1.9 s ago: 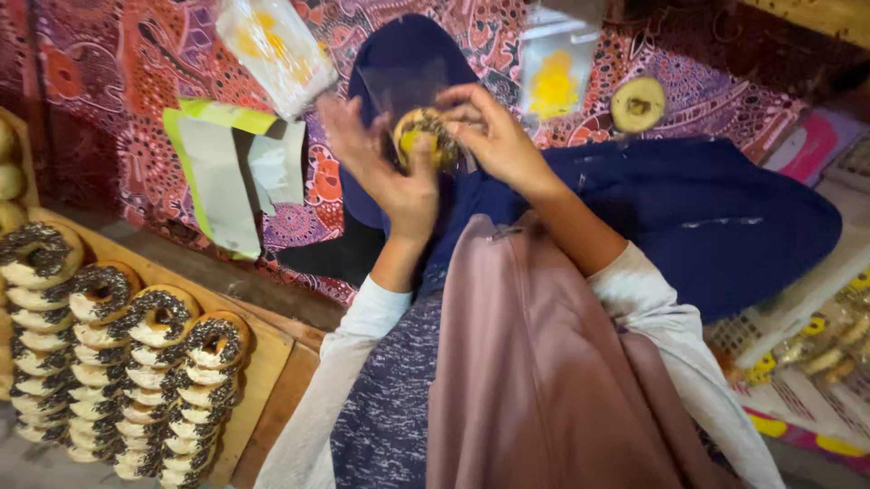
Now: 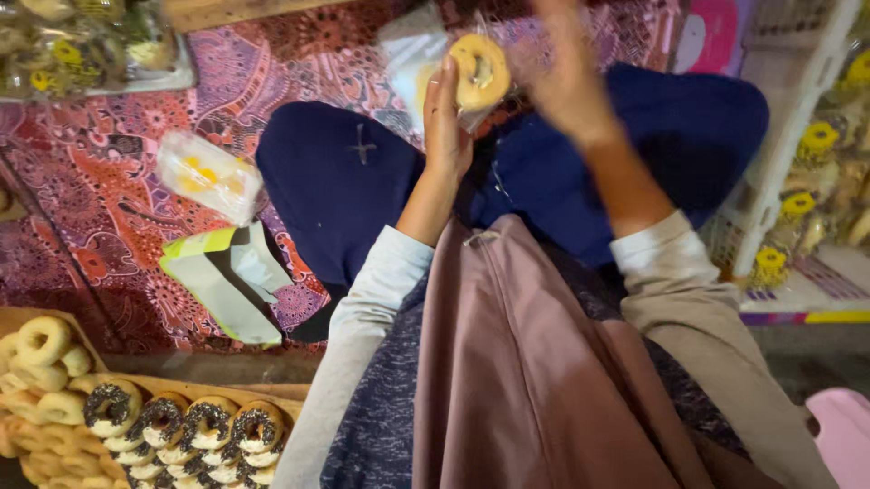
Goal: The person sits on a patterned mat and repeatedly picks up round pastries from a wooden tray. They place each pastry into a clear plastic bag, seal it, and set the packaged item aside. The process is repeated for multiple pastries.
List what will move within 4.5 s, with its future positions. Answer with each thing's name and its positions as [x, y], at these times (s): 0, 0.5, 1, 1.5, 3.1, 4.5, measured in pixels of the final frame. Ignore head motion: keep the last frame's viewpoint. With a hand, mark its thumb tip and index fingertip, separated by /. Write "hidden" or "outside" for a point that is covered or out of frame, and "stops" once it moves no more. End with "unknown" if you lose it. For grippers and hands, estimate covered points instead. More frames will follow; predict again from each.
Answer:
bagged donut: [477, 72] [577, 78] hidden hidden hidden hidden
bagged donut: [438, 90] [600, 57] hidden hidden hidden hidden
clear plastic bag with yellow logo: hidden hidden [423, 59] [431, 82] outside [371, 148]
left hand: [459, 70]/[466, 69] [591, 106]/[601, 53] [464, 56]/[450, 38] [424, 68]/[424, 61] [147, 43]/[148, 8] [301, 194]/[298, 178]
right hand: [502, 67]/[519, 13] [641, 54]/[643, 35] unknown

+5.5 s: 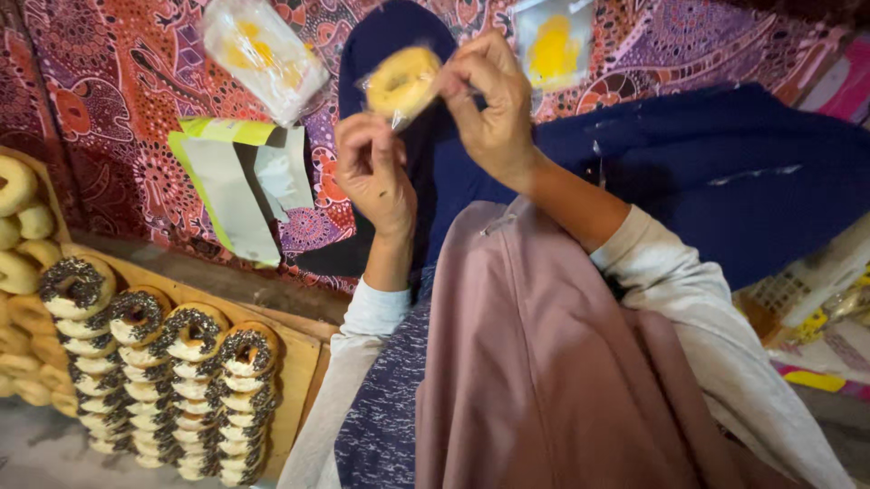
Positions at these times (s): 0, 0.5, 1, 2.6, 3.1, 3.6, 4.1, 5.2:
sprinkled donut: [402, 82] [618, 49] [640, 71] stops
sprinkled donut: hidden hidden hidden hidden hidden outside outside [425, 166]
clear plastic bag with yellow logo: [402, 84] [617, 49] [644, 73] stops
clear plastic bag with yellow logo: hidden [580, 34] [579, 16] outside outside outside outside [423, 148]
left hand: [386, 132]/[390, 136] [567, 29]/[559, 4] [584, 19]/outside outside outside unknown
right hand: [453, 93]/[452, 89] [650, 19]/[648, 15] outside unknown

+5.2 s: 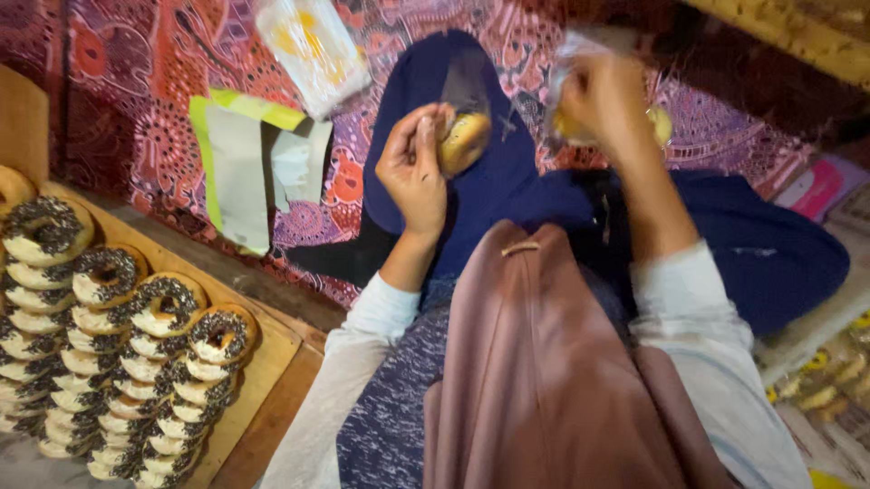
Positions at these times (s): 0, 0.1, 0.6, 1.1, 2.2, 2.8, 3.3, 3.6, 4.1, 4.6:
sprinkled donut: [462, 140] [480, 109] [453, 163] [465, 105] hidden hidden [654, 114] stops
sprinkled donut: hidden hidden hidden hidden hidden hidden hidden outside outside [473, 128]
clear plastic bag with yellow logo: [464, 122] [476, 94] [455, 145] [462, 106] hidden hidden [654, 114] stops
clear plastic bag with yellow logo: hidden hidden hidden hidden [640, 48] outside outside outside outside [476, 113]
left hand: [442, 114]/[450, 100] [449, 116]/[447, 94] [419, 117]/[434, 120] [433, 126]/[436, 136] outside outside outside outside [640, 89]/[630, 34] [447, 93]/[449, 85]
right hand: [520, 87]/[521, 36] [496, 141]/[495, 82] [489, 125]/[481, 118] [513, 114]/[512, 119] [674, 33]/outside outside unknown

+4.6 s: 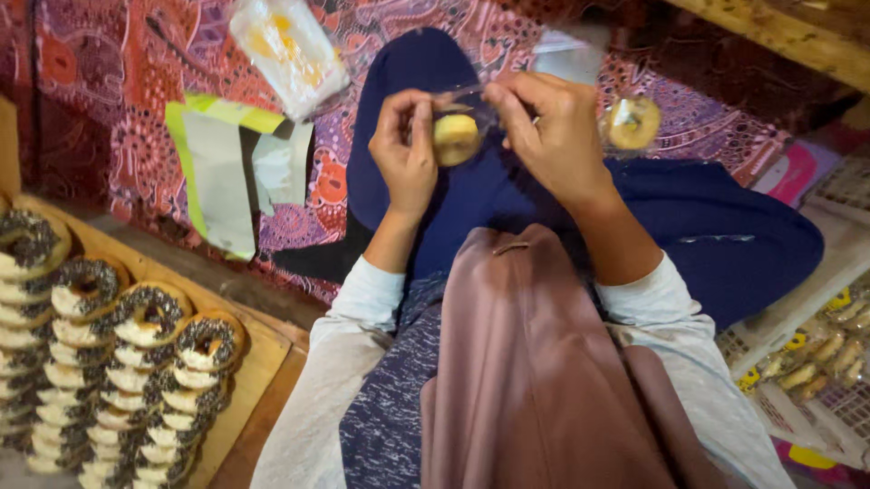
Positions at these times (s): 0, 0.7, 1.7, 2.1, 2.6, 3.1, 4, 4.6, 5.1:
sprinkled donut: [632, 122] [632, 122] [632, 122] [632, 122] [636, 114] [671, 112] hidden hidden hidden
sprinkled donut: [455, 137] [458, 129] [465, 109] [552, 124] [622, 122] [686, 83] hidden hidden hidden
clear plastic bag with yellow logo: [632, 122] [632, 122] [632, 122] [632, 122] [636, 114] [673, 114] hidden hidden hidden
clear plastic bag with yellow logo: [458, 122] [464, 112] [463, 109] [552, 124] [622, 122] [686, 83] hidden hidden hidden
left hand: [429, 104]/[431, 96] [437, 108]/[441, 98] [426, 125]/[431, 134] [529, 139]/[525, 139] [632, 136]/[616, 107] [683, 139]/[695, 79] outside/[565, 22] [458, 59]/[432, 29] [453, 52]/[428, 23]
right hand: [491, 110]/[491, 107] [513, 56]/[507, 34] [505, 98]/[510, 114] [570, 109]/[574, 97] [659, 105]/[675, 92] unknown

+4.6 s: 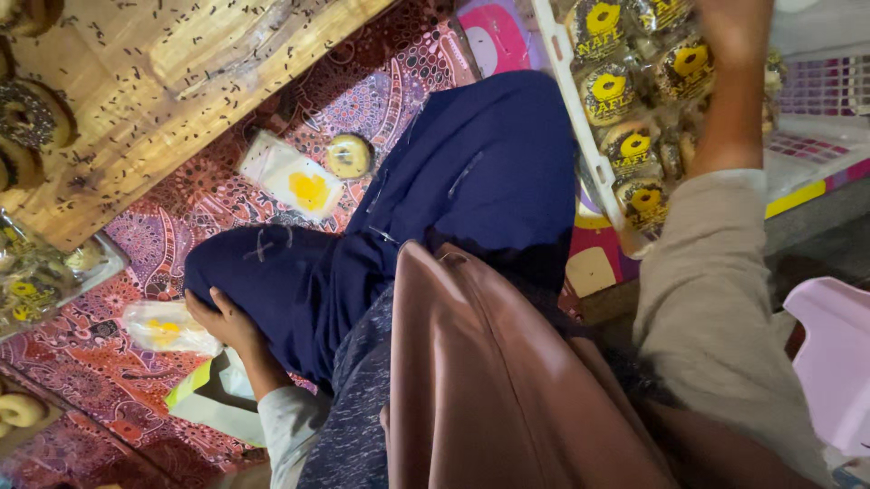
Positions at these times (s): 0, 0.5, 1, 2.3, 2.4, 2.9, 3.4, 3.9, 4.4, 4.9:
sprinkled donut: hidden hidden hidden outside outside [9, 155] [39, 339] [44, 381] [115, 440] [107, 424]
clear plastic bag with yellow logo: hidden hidden hidden [164, 247] [80, 226] [108, 264] [83, 287] [102, 312] [175, 359] [166, 348]
left hand: [213, 288]/[186, 289] [207, 286]/[181, 289] [222, 276]/[198, 273] [136, 230]/[110, 225] [132, 243]/[101, 246] [62, 283]/[68, 270] [65, 313]/[44, 286] [179, 314]/[110, 322] [166, 358]/[168, 348] [163, 367]/[158, 359]

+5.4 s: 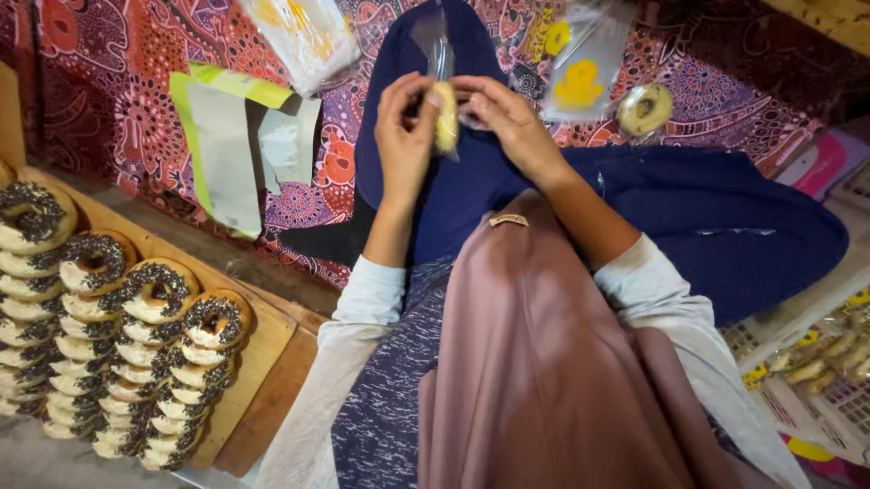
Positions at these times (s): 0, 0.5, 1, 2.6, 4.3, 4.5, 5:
sprinkled donut: [644, 109] [644, 109] [644, 109] [830, 258] hidden hidden hidden
sprinkled donut: [444, 115] [466, 128] [523, 95] outside hidden hidden hidden
clear plastic bag with yellow logo: [644, 109] [644, 109] [644, 109] [836, 259] hidden hidden hidden
clear plastic bag with yellow logo: [443, 98] [462, 118] [497, 96] [854, 287] hidden hidden hidden
clear plastic bag with yellow logo: [555, 38] [555, 38] [555, 38] [555, 38] [734, 61] [748, 61] [674, 7]
left hand: [435, 97]/[427, 80] [432, 100]/[438, 96] [483, 119]/[480, 129] [769, 249]/[844, 252] [734, 31]/[735, 27] [724, 48]/[728, 40] [650, 30]/outside
right hand: [477, 102]/[458, 86] [482, 93]/[473, 84] [528, 116]/[530, 109] outside/[868, 275] outside [786, 110]/outside outside

